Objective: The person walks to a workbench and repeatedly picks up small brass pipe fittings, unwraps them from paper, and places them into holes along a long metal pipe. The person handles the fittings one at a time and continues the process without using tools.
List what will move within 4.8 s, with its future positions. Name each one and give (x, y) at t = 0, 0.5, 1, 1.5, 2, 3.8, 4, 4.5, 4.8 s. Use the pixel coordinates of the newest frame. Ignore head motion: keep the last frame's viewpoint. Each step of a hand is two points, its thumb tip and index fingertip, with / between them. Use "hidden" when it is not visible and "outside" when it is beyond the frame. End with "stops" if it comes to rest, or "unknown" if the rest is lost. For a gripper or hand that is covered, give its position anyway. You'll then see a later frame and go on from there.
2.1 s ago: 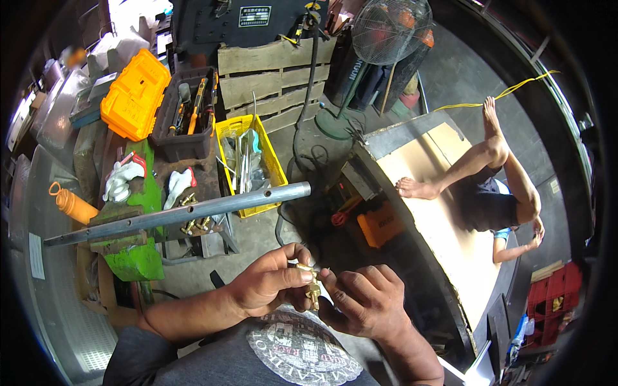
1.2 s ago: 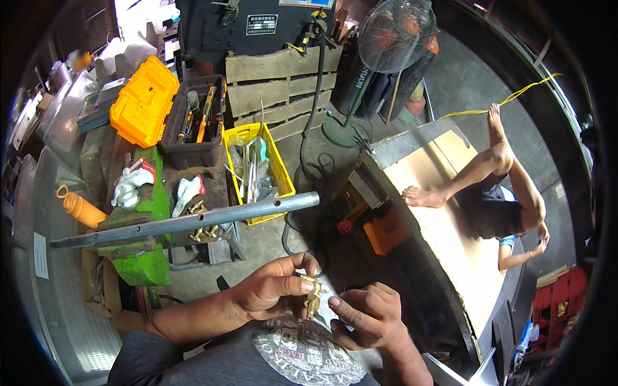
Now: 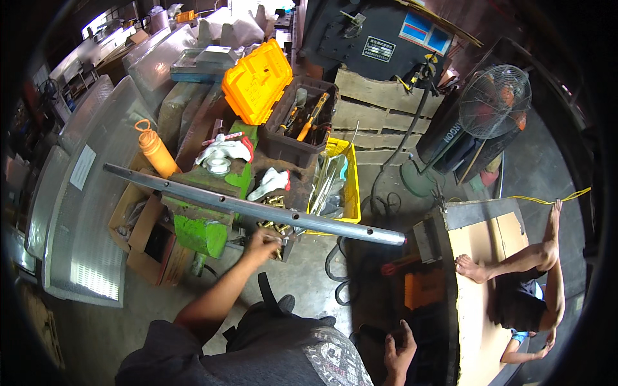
brass valve fitting: (275, 201) (275, 201) (275, 201) (275, 201) (275, 201) (441, 369) (437, 364) (431, 365) (431, 364)
left hand: (280, 242)/(275, 235) (258, 213)/(255, 206) (250, 219)/(246, 214) (257, 219)/(253, 209) (274, 211)/(272, 209) (401, 364)/(413, 340) (389, 351)/(404, 326) (383, 357)/(395, 328) (391, 355)/(401, 326)
right hand: (389, 338)/(401, 322) (391, 342)/(407, 324) (384, 345)/(398, 330) (382, 340)/(396, 324) (380, 341)/(394, 324) (412, 375)/(413, 330) (423, 380)/(409, 332) outside/(411, 340) outside/(407, 342)

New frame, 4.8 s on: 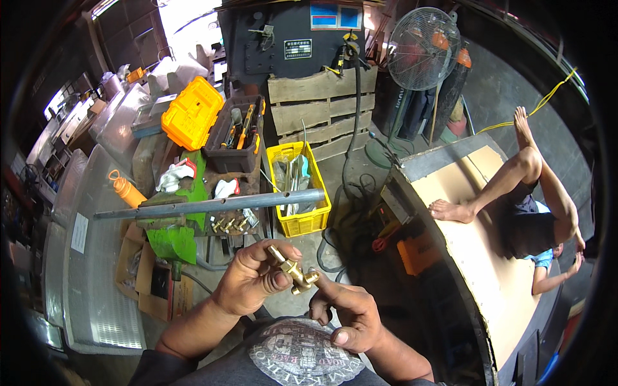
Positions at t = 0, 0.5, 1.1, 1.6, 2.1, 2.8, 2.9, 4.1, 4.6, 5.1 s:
brass valve fitting: (293, 270) (296, 277) (298, 290) (297, 290) (292, 325) (296, 309) (295, 303) (289, 286) (241, 283) (205, 258)
left hand: (285, 281)/(294, 253) (298, 292)/(296, 271) (291, 307)/(305, 316) (290, 308)/(303, 308) (280, 338)/(289, 334) (288, 323)/(299, 313) (290, 318)/(303, 304) (291, 303)/(303, 283) (249, 291)/(257, 275) (205, 277)/(202, 258)
right hand: (327, 342)/(313, 272) (385, 319)/(338, 266) (322, 321)/(315, 285) (317, 325)/(315, 286) (320, 333)/(305, 296) (344, 332)/(322, 310) (333, 328)/(316, 303) (320, 318)/(310, 300) (295, 301)/(286, 280) (223, 273)/(234, 226)

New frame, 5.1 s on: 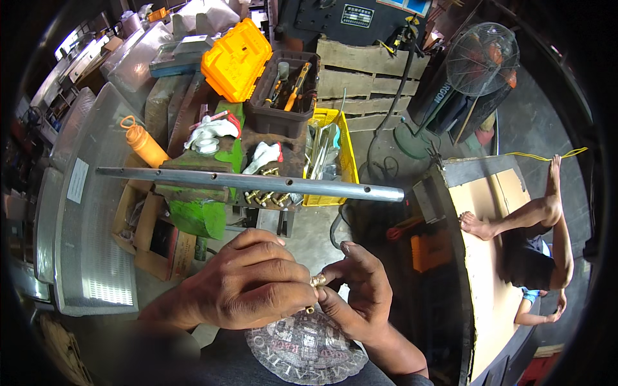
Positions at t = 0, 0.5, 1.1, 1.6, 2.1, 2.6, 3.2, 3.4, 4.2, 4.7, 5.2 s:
brass valve fitting: (314, 289) (265, 269) (207, 222) (197, 248) (200, 252) (235, 251) hidden hidden (353, 289) (362, 291) hidden
silver-white sealant tube: (295, 198) hidden hidden hidden hidden (303, 234) (336, 273) (357, 284) (387, 311) (392, 314) (387, 307)
left hand: (300, 305)/(316, 293) (244, 290)/(257, 280) (205, 238)/(199, 206) (199, 252)/(196, 239) (202, 259)/(200, 248) (238, 250)/(239, 234) (329, 261)/(333, 258) (348, 269)/(347, 267) (371, 299)/(366, 294) (382, 302)/(374, 297) (379, 288)/(370, 290)
right hand: (316, 294)/(345, 242) (275, 280)/(296, 230) (263, 259)/(266, 230) (295, 186)/(302, 175) (296, 182)/(305, 166) (302, 232)/(307, 216) (338, 267)/(353, 236) (359, 274)/(365, 246) (384, 298)/(381, 273) (391, 300)/(388, 278) (401, 294)/(390, 277)

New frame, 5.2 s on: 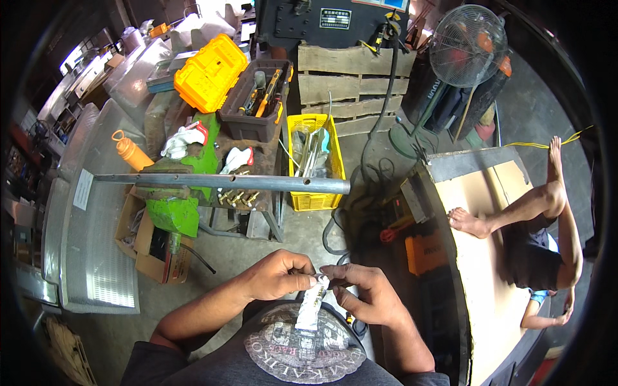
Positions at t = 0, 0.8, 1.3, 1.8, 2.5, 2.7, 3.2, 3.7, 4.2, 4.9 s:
brass valve fitting: hidden hidden (224, 265) (181, 246) (187, 222) (178, 229) (163, 235) (168, 223) (172, 212) (163, 225)
silver-white sealant tube: (312, 303) (287, 266) hidden hidden hidden (232, 173) stops
left hand: (316, 284)/(310, 286) (277, 253)/(277, 254) (228, 264)/(229, 248) (189, 260)/(181, 223) (180, 232)/(183, 203) (174, 235)/(169, 220) (163, 239)/(153, 225) (165, 234)/(154, 216) (168, 221)/(158, 210) (174, 212)/(161, 205)
right hand: (341, 293)/(326, 272) (285, 257)/(295, 231) (285, 174)/(287, 167) (272, 212)/(273, 201) (202, 258)/(197, 223) (197, 261)/(191, 223) (188, 266)/(181, 227) (186, 267)/(175, 223) (192, 268)/(185, 221) (191, 273)/(186, 228)

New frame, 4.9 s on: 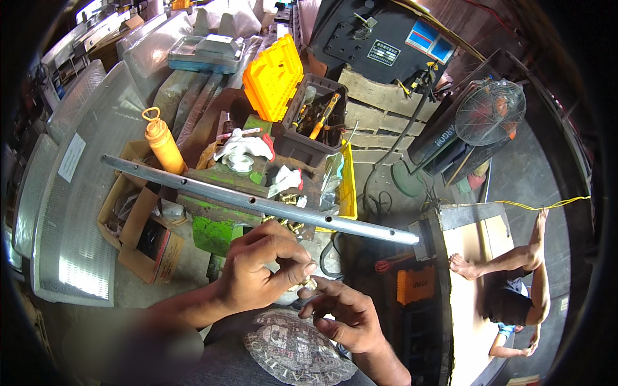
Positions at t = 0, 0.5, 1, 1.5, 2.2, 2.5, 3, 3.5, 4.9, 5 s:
brass valve fitting: (302, 283) (286, 293) (287, 290) (285, 285) (268, 284) (258, 278) (252, 278) (253, 275) (295, 260) (297, 260)
left hand: (314, 268)/(301, 259) (306, 259)/(303, 250) (304, 255)/(303, 249) (300, 252)/(299, 246) (276, 259)/(274, 254) (264, 261)/(265, 260) (258, 259)/(258, 260) (258, 257)/(259, 259) (291, 242)/(288, 241) (293, 239)/(291, 238)
right hand: (316, 327)/(310, 280) (310, 328)/(305, 283) (307, 328)/(304, 284) (304, 317)/(302, 282) (360, 276)/(372, 252) (377, 260)/(392, 239) (383, 254)/(393, 232) (390, 257)/(396, 236) (302, 273)/(312, 253) (301, 268)/(311, 249)

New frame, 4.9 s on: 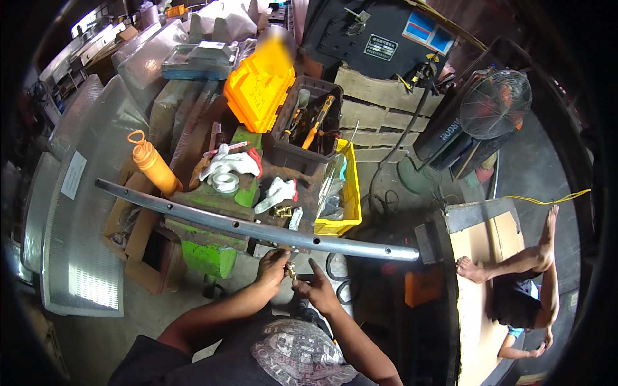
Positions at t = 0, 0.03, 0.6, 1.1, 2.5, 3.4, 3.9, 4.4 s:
brass valve fitting: (291, 272) (292, 272) (281, 217) hidden hidden (294, 232) (267, 227) (261, 232)
left hand: (286, 254)/(284, 252) (289, 251)/(287, 249) (288, 218)/(286, 216) (274, 290)/(272, 284) (281, 247)/(279, 248) (290, 242)/(288, 239) (268, 226)/(266, 222) (261, 225)/(258, 222)
right hand: (296, 286)/(308, 264) (296, 281)/(307, 260) (308, 239)/(308, 228) (342, 300)/(340, 295) (351, 339)/(354, 337) (367, 338)/(372, 329) (375, 319)/(378, 311) (374, 318)/(381, 310)

